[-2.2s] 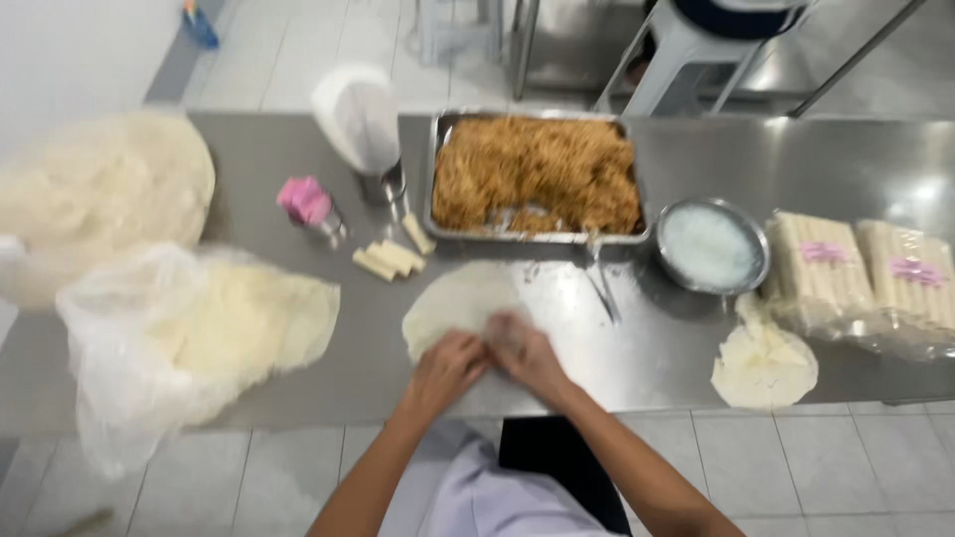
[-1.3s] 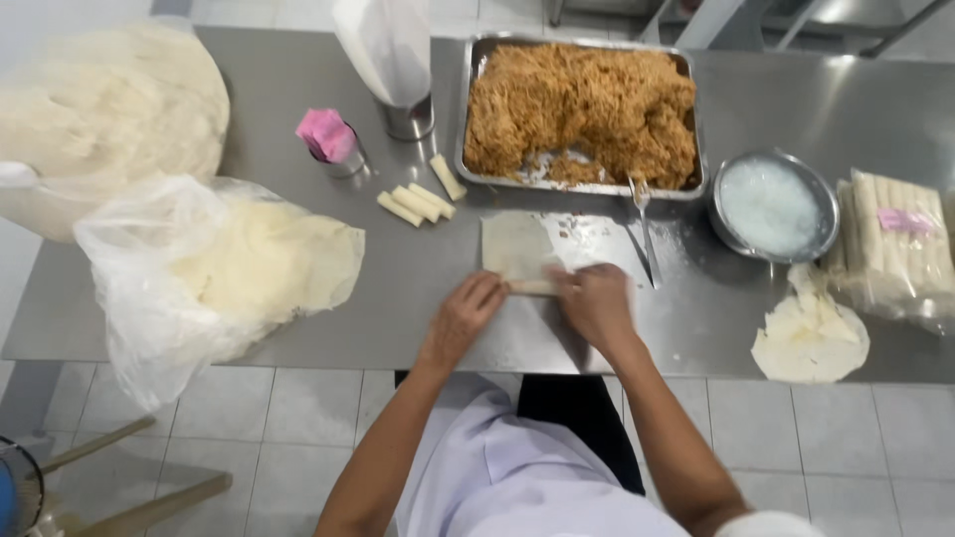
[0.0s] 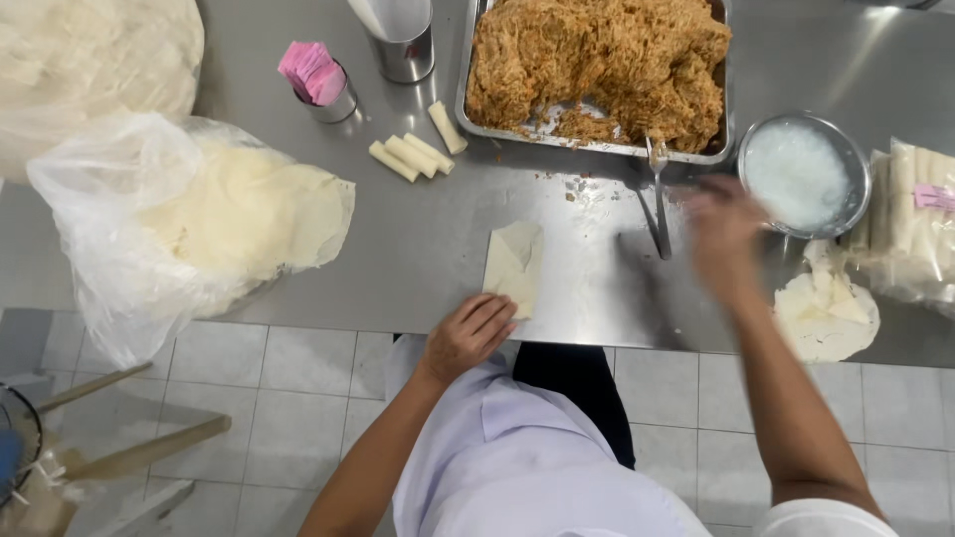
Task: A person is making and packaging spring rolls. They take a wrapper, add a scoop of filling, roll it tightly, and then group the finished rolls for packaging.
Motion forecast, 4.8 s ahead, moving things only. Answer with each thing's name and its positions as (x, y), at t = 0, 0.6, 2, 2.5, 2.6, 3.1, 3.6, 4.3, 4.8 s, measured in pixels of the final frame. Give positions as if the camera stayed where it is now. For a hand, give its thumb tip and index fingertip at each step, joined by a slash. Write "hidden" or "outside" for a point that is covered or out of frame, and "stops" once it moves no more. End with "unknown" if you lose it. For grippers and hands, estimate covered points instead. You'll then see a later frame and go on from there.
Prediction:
spring roll wrapper / roll: (512, 273) (514, 273) (518, 247) (518, 251) (519, 245) (526, 230) (512, 191) (436, 134) (436, 134)
spring roll wrapper / roll: hidden hidden hidden hidden hidden hidden hidden (271, 201) (303, 206)
left hand: (517, 332)/(516, 316) (508, 328)/(508, 316) (519, 279)/(516, 270) (508, 254)/(504, 252) (510, 260)/(508, 260) (515, 227)/(508, 232) (471, 198)/(476, 206) (151, 270)/(138, 251) (266, 211)/(206, 181)
right hand: (711, 211)/(696, 208) (492, 304)/(478, 264) (523, 284)/(519, 275) (533, 253)/(533, 255) (530, 262)/(528, 264) (539, 236)/(538, 235) (522, 215)/(518, 191) (194, 264)/(209, 228) (331, 161)/(322, 143)

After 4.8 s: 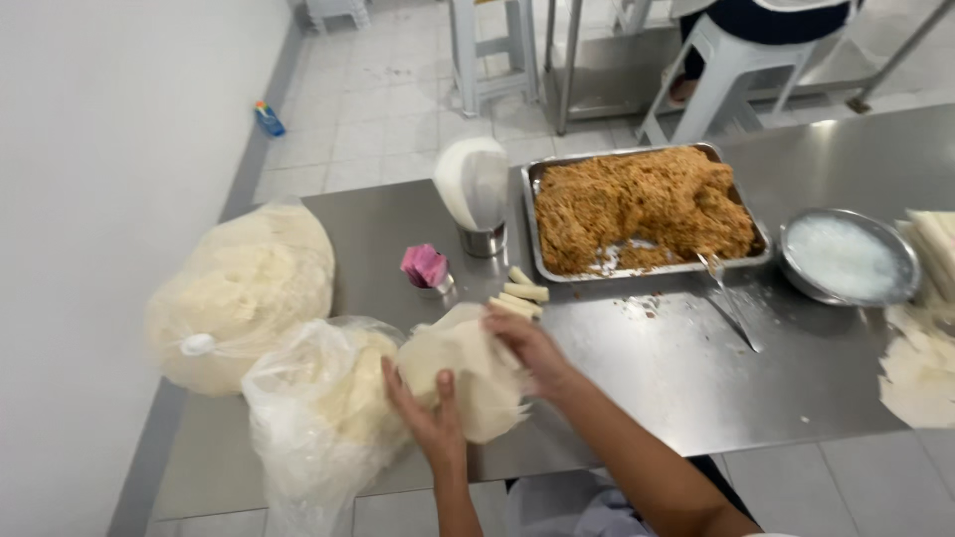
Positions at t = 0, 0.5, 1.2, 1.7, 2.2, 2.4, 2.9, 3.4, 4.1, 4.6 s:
spring roll wrapper / roll: (466, 373) (631, 396) (694, 388) (688, 386) (653, 378) (663, 405) (612, 361) (611, 367) (599, 358) (607, 365)
metal fork: (731, 303) (731, 303) (731, 303) (731, 303) (731, 303) (731, 303) (731, 303) (652, 245) (673, 382) (661, 339)
left hand: (445, 382)/(387, 369) (551, 412)/(568, 412) (700, 397)/(685, 379) (632, 347)/(629, 350) (655, 392)/(632, 360) (661, 413)/(649, 407) (560, 391)/(572, 391) (624, 355)/(598, 329) (629, 442)/(625, 436) (630, 417)/(625, 411)
right hand: (484, 333)/(471, 321) (629, 429)/(633, 398) (724, 408)/(711, 399) (697, 382)/(681, 380) (671, 367)/(653, 351) (706, 397)/(701, 390) (672, 420)/(651, 416) (679, 252)/(673, 245) (719, 387)/(697, 386) (680, 367)/(676, 366)

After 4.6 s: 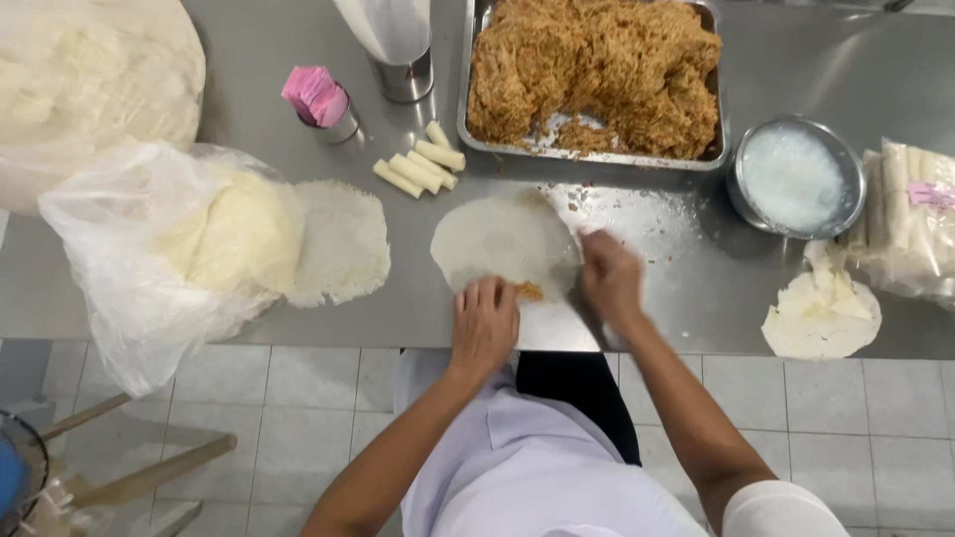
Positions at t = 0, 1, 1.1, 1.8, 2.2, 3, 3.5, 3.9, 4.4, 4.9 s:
spring roll wrapper / roll: (504, 249) (504, 228) (519, 229) (506, 224) (509, 282) (509, 298) (511, 267) stops
metal fork: (575, 231) (629, 180) stops
left hand: (514, 306)/(510, 299) (480, 261)/(473, 261) (503, 268)/(500, 261) (497, 263)/(508, 250) (515, 333)/(520, 314) (515, 338)/(518, 322) (508, 317)/(513, 308) (520, 303)/(524, 286) (502, 291)/(498, 287) (496, 273)/(498, 268)
right hand: (584, 264)/(580, 261) (493, 273)/(494, 269) (546, 250)/(559, 257) (633, 214)/(652, 194) (815, 190)/(787, 214) (493, 302)/(465, 270) (525, 321)/(523, 298) (523, 313)/(527, 285) (516, 293)/(510, 290) (517, 279)/(517, 274)

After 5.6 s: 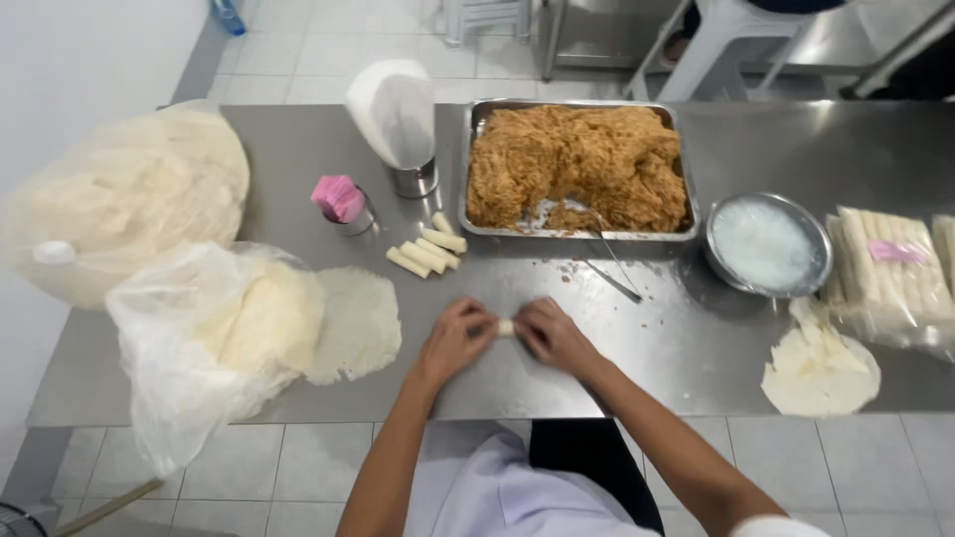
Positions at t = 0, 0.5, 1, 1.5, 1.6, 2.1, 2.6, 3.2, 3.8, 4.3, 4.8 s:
spring roll wrapper / roll: (506, 327) (529, 318) (458, 283) (433, 245) stops
spring roll wrapper / roll: (354, 324) (354, 324) (341, 325) (500, 380) (523, 410) (503, 318) (506, 321) (505, 320) (505, 317) (514, 302) (528, 298)
metal fork: (615, 258) (615, 258) (615, 258) (615, 258) (615, 258) (610, 256) (581, 206) (566, 352) (602, 283) (642, 279) (642, 279)
left hand: (498, 335)/(496, 330) (530, 334)/(534, 320) (404, 292)/(380, 292) (476, 368)/(471, 354) (502, 391)/(499, 391) (485, 385)/(495, 369) (508, 317)/(474, 291) (521, 400)/(519, 389) (521, 367)/(521, 363) (504, 303)/(508, 298) (515, 336)/(524, 324)
right hand: (517, 337)/(517, 332) (540, 342)/(531, 313) (468, 303)/(462, 288) (537, 385)/(532, 368) (566, 390)/(559, 377) (590, 306)/(581, 286) (593, 215)/(585, 223) (586, 359)/(575, 350) (612, 319)/(603, 306) (535, 318)/(537, 319) (573, 309)/(589, 345)

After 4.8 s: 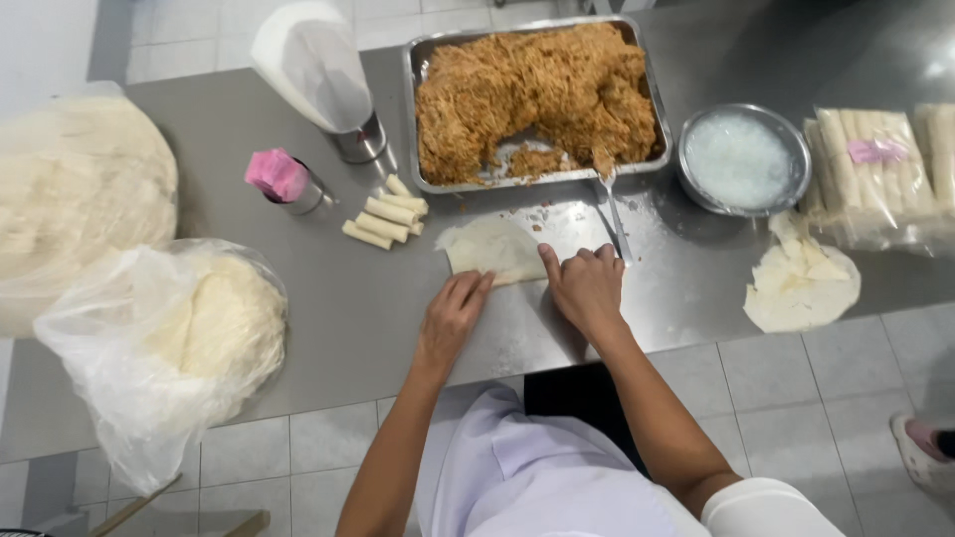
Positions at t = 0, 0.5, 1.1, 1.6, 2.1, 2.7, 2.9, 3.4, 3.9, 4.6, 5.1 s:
spring roll wrapper / roll: (495, 254) (473, 247) (484, 303) (473, 313) (460, 297) (490, 294) (494, 284) (488, 290) (485, 291) (469, 264) (362, 252)
left hand: (486, 297)/(493, 283) (465, 299)/(482, 265) (493, 363)/(497, 339) (493, 367)/(494, 344) (489, 361)/(492, 344) (486, 338)/(488, 329) (501, 340)/(503, 322) (487, 319)/(483, 315) (478, 316)/(476, 307) (470, 270)/(467, 274) (317, 92)/(269, 64)
right hand: (543, 260)/(565, 293) (477, 295)/(486, 289) (727, 153)/(713, 177) (487, 324)/(465, 290) (467, 331)/(448, 301) (506, 334)/(506, 338) (505, 336)/(503, 315) (500, 321)/(499, 321) (500, 317)/(494, 308) (486, 280)/(478, 280) (349, 292)/(349, 280)

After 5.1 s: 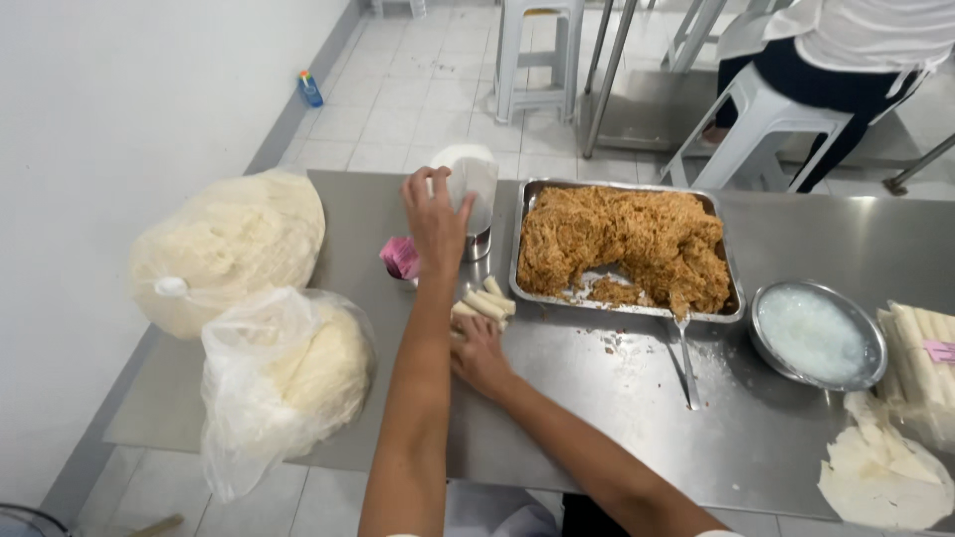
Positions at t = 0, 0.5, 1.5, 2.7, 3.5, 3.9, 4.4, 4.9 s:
spring roll wrapper / roll: (464, 327) (449, 327) (548, 348) (537, 363) (506, 343) (527, 355) (558, 342) (544, 337)
small clear plastic bag: (466, 186) (554, 313) (532, 396) stops
finished spring roll: (460, 312) (460, 312) (460, 312) (460, 312) (460, 312) (460, 312) (472, 327) (503, 340)
finished spring roll: (475, 308) (475, 308) (475, 308) (475, 308) (475, 342) (494, 355) (529, 355) (513, 338)
left hand: (474, 201)/(451, 178) (548, 300)/(539, 289) (493, 291)/(474, 290) (531, 358)/(515, 347) (483, 352)/(488, 343) (503, 352)/(488, 348) (476, 316)/(470, 300) (534, 335)/(547, 336)
right hand: (444, 358)/(446, 348) (567, 359)/(575, 276) (545, 353)/(542, 337) (532, 375)/(540, 349) (499, 352)/(508, 332) (523, 378)/(538, 347) (538, 356)/(553, 335) (514, 355)/(541, 318)

